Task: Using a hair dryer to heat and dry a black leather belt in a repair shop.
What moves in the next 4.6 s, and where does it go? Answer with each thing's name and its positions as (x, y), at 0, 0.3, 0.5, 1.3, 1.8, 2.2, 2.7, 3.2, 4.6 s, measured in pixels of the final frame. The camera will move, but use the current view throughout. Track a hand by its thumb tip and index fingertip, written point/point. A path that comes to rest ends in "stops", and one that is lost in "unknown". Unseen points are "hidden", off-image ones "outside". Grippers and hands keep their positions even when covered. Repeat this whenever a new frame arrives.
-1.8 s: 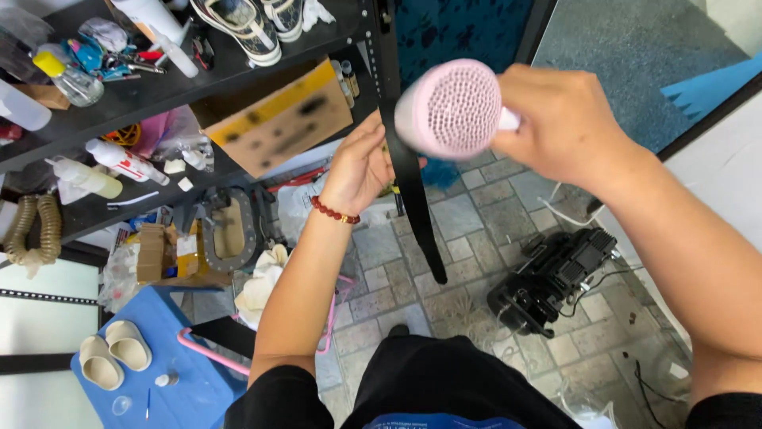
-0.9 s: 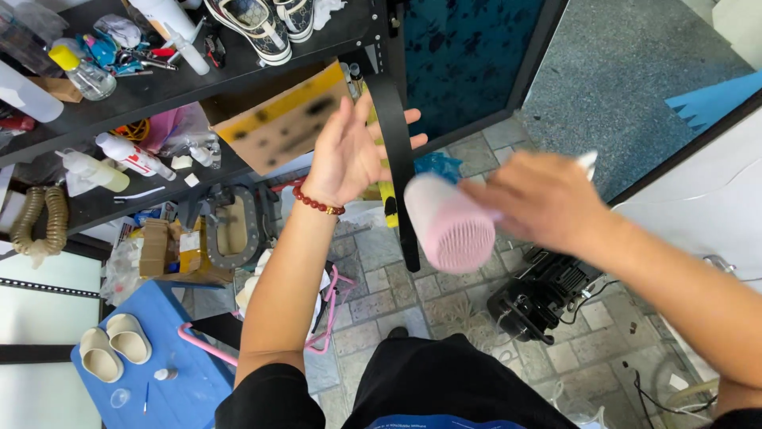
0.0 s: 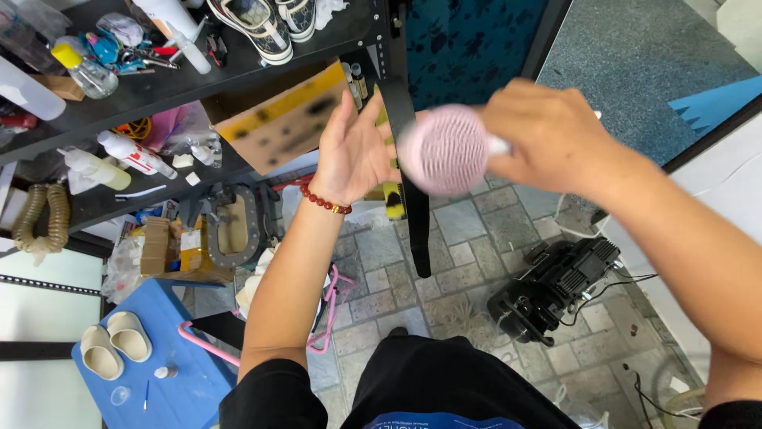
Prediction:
pink and white hair dryer: (448, 149) (448, 176) (455, 144) (493, 143) (474, 107) (450, 141) (454, 77) (492, 145) (527, 109)
black leather belt: (401, 125) (407, 125) (425, 210) (408, 153) (414, 163) (425, 213) (407, 170) (413, 192) (423, 183)
left hand: (342, 90)/(398, 81) (344, 92)/(406, 84) (347, 95)/(408, 88) (388, 132)/(392, 91) (401, 152)/(402, 99) (400, 152)/(403, 103) (393, 159)/(401, 122) (397, 175)/(409, 160) (408, 184)/(422, 158)
right hand: (493, 140)/(475, 107) (487, 150)/(485, 122) (495, 136)/(494, 106) (533, 126)/(538, 96) (516, 128)/(520, 80) (496, 144)/(493, 101) (481, 111)/(495, 66) (536, 153)/(522, 114) (544, 143)/(576, 111)

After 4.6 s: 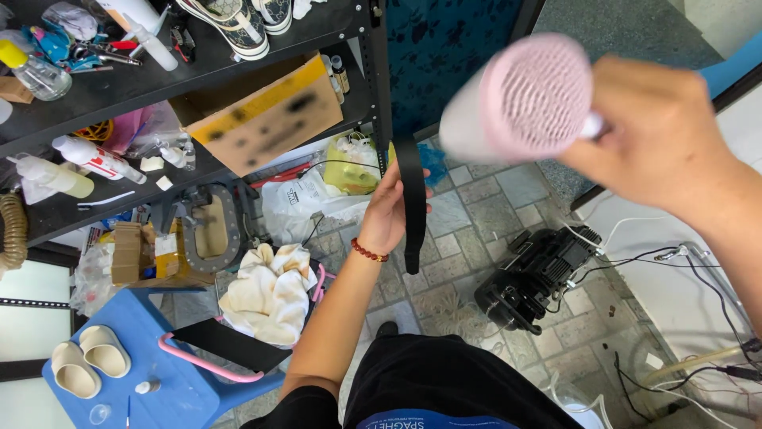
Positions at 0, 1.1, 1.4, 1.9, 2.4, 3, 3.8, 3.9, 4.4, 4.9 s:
pink and white hair dryer: (522, 102) (482, 124) (476, 121) (496, 223) (537, 241) (545, 248) (505, 187) (503, 183) (494, 175) (496, 135)
black leather belt: (412, 179) (425, 194) (424, 186) (416, 167) (410, 160) (410, 164) (415, 158) (415, 160) (410, 164) (409, 170)
left hand: (396, 181)/(409, 153) (412, 192)/(426, 161) (408, 175)/(421, 146) (400, 149)/(415, 117) (388, 143)/(400, 121) (389, 144)/(394, 113) (401, 158)/(410, 110) (401, 157)/(409, 111) (394, 147)/(405, 112) (388, 143)/(407, 123)
right hand: (540, 138)/(572, 104) (518, 137)/(535, 100) (506, 142)/(513, 94) (517, 216)/(512, 165) (551, 228)/(553, 188) (558, 232)/(564, 184) (529, 192)/(519, 143) (532, 170)/(524, 123) (520, 158)/(523, 119) (529, 138)/(534, 101)

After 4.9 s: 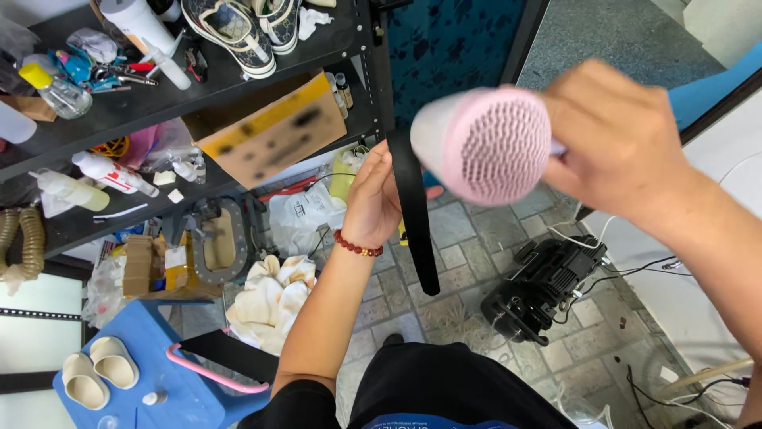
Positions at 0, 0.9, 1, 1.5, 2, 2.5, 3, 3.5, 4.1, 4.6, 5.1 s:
pink and white hair dryer: (486, 143) (547, 140) (532, 149) (487, 157) (476, 156) (526, 209) (477, 233) (499, 274) (473, 233) (468, 277) (501, 316)
black leather belt: (407, 179) (411, 166) (413, 168) (415, 182) (417, 205) (398, 159) (393, 151) (384, 146) (389, 145) (393, 172) (387, 184)
left hand: (386, 153)/(405, 135) (396, 161)/(401, 123) (398, 167)/(401, 125) (406, 190)/(413, 144) (402, 177)/(414, 133) (368, 122)/(388, 102) (364, 114)/(383, 103) (359, 119)/(379, 108) (365, 127)/(376, 97) (374, 161)/(388, 135) (380, 199)/(372, 147)
right hand: (517, 146)/(520, 111) (554, 138)/(580, 114) (555, 135)/(582, 122) (521, 146)/(542, 114) (512, 140)/(523, 106) (534, 214)/(534, 167) (494, 212)/(492, 170) (511, 251)/(507, 229) (484, 216)/(491, 197) (475, 261)/(483, 243) (515, 307)/(522, 288)

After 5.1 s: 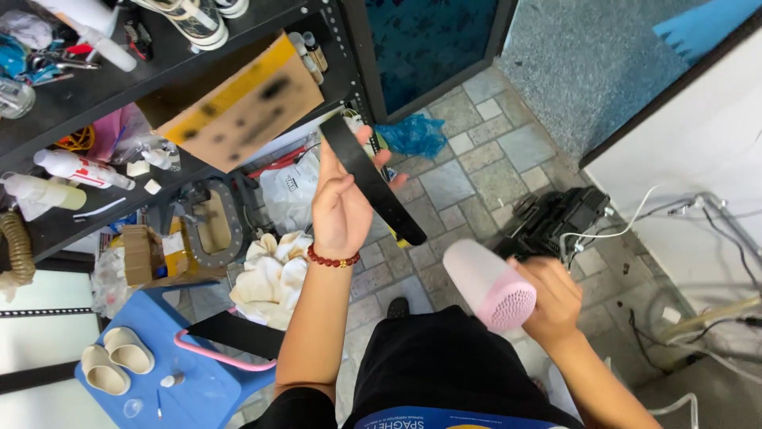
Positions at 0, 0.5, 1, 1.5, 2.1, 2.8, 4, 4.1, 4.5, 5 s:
pink and white hair dryer: (492, 286) (498, 255) (461, 234) (453, 237) (440, 231) (448, 212) (492, 220) (465, 228) (417, 214) (423, 172)
black leather belt: (356, 161) (347, 173) (339, 167) (339, 180) (328, 179) (333, 180) (348, 190) (340, 183) (348, 164) (348, 160)
left hand: (349, 179)/(337, 121) (330, 176)/(312, 129) (344, 186)/(315, 136) (348, 201)/(324, 151) (333, 199)/(310, 148) (345, 201)/(321, 147) (294, 165)/(309, 131) (297, 161)/(320, 129) (320, 156)/(361, 140) (327, 153)/(357, 130)
right hand: (506, 274)/(511, 256) (504, 246)/(516, 237) (473, 216)/(484, 206) (463, 235)/(477, 215) (458, 211)/(467, 194) (461, 184)/(478, 162) (514, 202)/(525, 182) (483, 206)/(489, 177) (444, 192)/(438, 153) (457, 196)/(474, 166)

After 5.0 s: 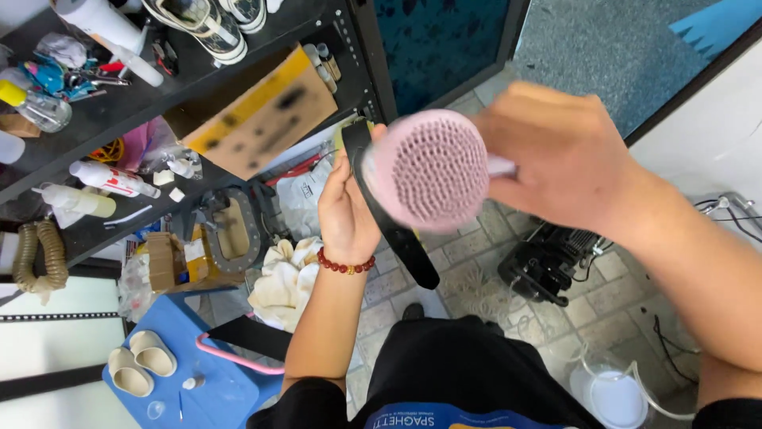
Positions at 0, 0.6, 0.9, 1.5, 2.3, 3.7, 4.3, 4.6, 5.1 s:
pink and white hair dryer: (430, 169) (472, 286) (479, 292) (466, 302) (475, 242) (490, 99) (474, 197) (467, 218) (454, 234)
black leather belt: (360, 161) (341, 124) (339, 121) (342, 129) (360, 129) (386, 220) (393, 285) (388, 293) (374, 292)
left hand: (340, 155)/(369, 132) (300, 107)/(310, 63) (291, 93)/(304, 51) (293, 96)/(316, 61) (333, 119)/(346, 86) (372, 198)/(408, 185) (387, 267)/(413, 265) (381, 281)/(406, 280) (363, 274)/(391, 277)
right hand: (462, 193)/(478, 163) (499, 245)/(483, 241) (509, 254)/(490, 254) (488, 261)/(466, 269) (498, 197)/(485, 196) (499, 147)/(509, 123) (481, 231)/(479, 212) (479, 247)/(481, 238) (467, 261)/(469, 250)

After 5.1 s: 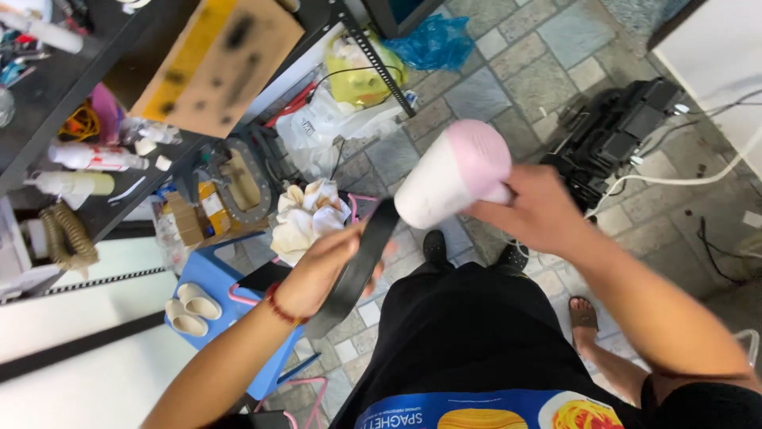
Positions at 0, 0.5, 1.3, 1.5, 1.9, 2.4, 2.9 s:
pink and white hair dryer: (457, 174) (424, 253) (449, 289) (460, 227) outside outside (551, 138)
black leather belt: (369, 250) (338, 125) (342, 75) (351, 75) (399, 113) (415, 125) (400, 146)
left hand: (353, 234)/(387, 230) (301, 94)/(330, 63) (295, 38)/outside (308, 48)/(328, 7) (364, 93)/(385, 42) (394, 132)/(419, 92) (375, 139)/(402, 118)
right hand: (473, 204)/(475, 190) (460, 177)/(440, 148) (466, 225)/(439, 230) (484, 204)/(463, 194) (513, 13)/outside (557, 12)/outside (534, 160)/(527, 158)

